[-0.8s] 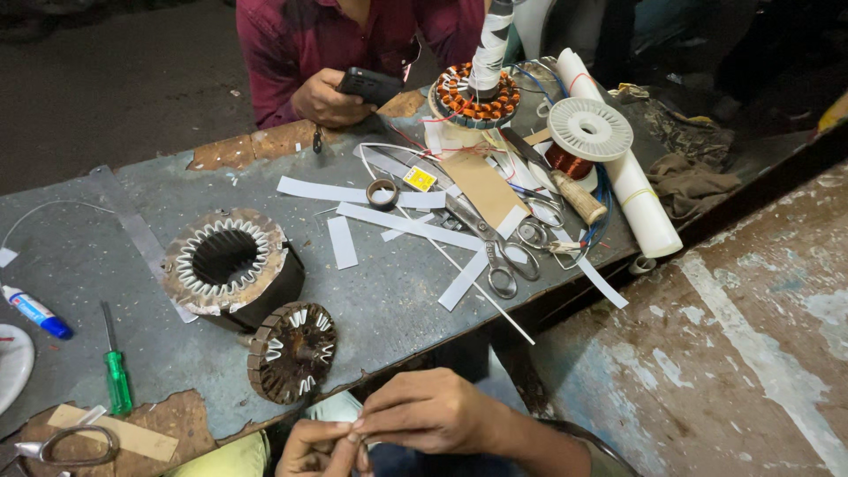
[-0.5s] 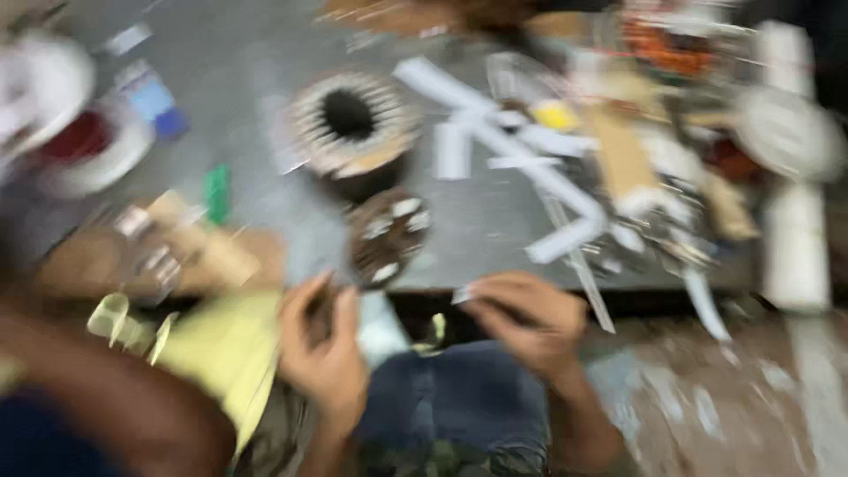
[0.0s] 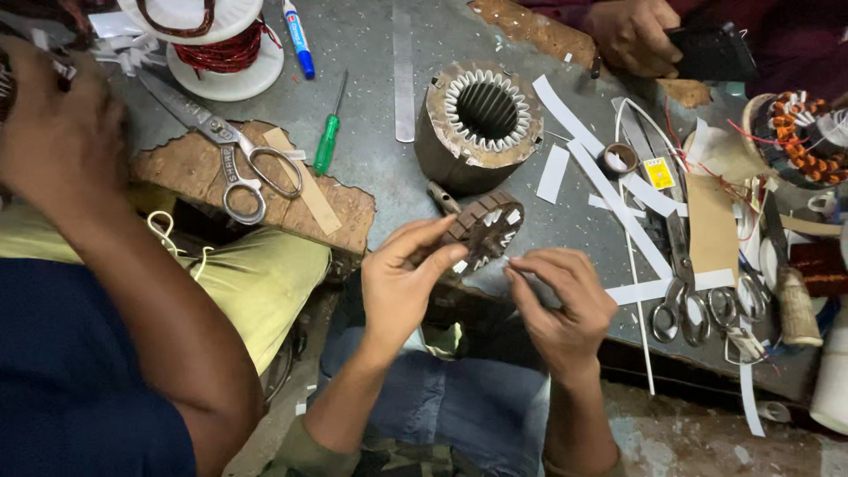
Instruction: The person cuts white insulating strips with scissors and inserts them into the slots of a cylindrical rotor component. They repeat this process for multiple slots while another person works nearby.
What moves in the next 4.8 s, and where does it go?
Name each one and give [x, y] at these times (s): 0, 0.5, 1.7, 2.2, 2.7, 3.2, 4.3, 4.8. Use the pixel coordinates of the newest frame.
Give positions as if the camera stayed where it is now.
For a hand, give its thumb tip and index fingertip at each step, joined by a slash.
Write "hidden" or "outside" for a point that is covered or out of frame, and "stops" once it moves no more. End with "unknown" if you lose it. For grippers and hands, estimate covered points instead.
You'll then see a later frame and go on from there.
brown slotted rotor: [482, 232] [488, 218] [490, 237] [490, 237] [490, 237] [491, 222] [503, 242] [503, 242]
dark steel scissors: [678, 258] [678, 258] [678, 258] [678, 258] [678, 258] [678, 258] [678, 258] [687, 285]
white insulating strip: [666, 288] [666, 288] [666, 288] [666, 288] [666, 288] [666, 288] [666, 288] [669, 305]
small folded white insulation piece: [506, 262] [490, 225] hidden hidden hidden hidden hidden hidden
small folded white insulation piece: hidden hidden hidden [505, 335] [481, 325] [486, 233] hidden hidden
left hand: [459, 253]/[451, 222] [459, 242]/[460, 216] [419, 309]/[415, 292] [490, 339]/[495, 324] [469, 322]/[470, 314] [462, 243]/[461, 219] [435, 264]/[422, 234] [629, 321]/[623, 291]
right hand: [512, 269]/[523, 260] [487, 231]/[495, 222] outside [512, 348]/[518, 328] [492, 338]/[497, 317] [492, 242]/[497, 232] [576, 323]/[584, 306] [683, 327]/[710, 288]

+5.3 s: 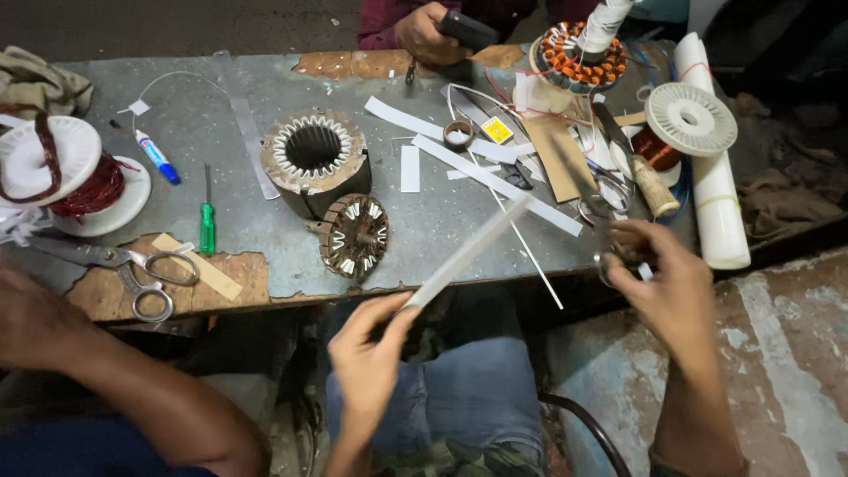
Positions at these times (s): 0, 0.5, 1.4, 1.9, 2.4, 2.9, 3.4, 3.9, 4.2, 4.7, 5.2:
dark steel scissors: [596, 205] [514, 198] [514, 198] [514, 198] [514, 198] [514, 198] [514, 198] [514, 198] [514, 198] [514, 198] [530, 198]
white insulating strip: [470, 252] [468, 312] [482, 355] [459, 416] [508, 419] [485, 411] [533, 386] [501, 298] [507, 289] [475, 291] [474, 218]
left hand: [408, 313]/[401, 297] [407, 342]/[399, 325] [400, 353]/[372, 325] [480, 423]/[489, 403] [457, 406]/[443, 375] [432, 402]/[432, 382] [461, 376]/[465, 364] [424, 256]/[435, 251] [414, 255]/[431, 242] [387, 298]/[388, 287] [399, 277]/[394, 267]
right hand: [607, 263]/[619, 225] [525, 324]/[514, 314] [538, 390]/[545, 378] [646, 387]/[651, 372] [540, 414]/[526, 383] [512, 423]/[504, 381] [489, 379]/[492, 367] [560, 322]/[556, 321] [559, 317]/[555, 316] [561, 227]/[553, 206] [562, 224]/[549, 168]

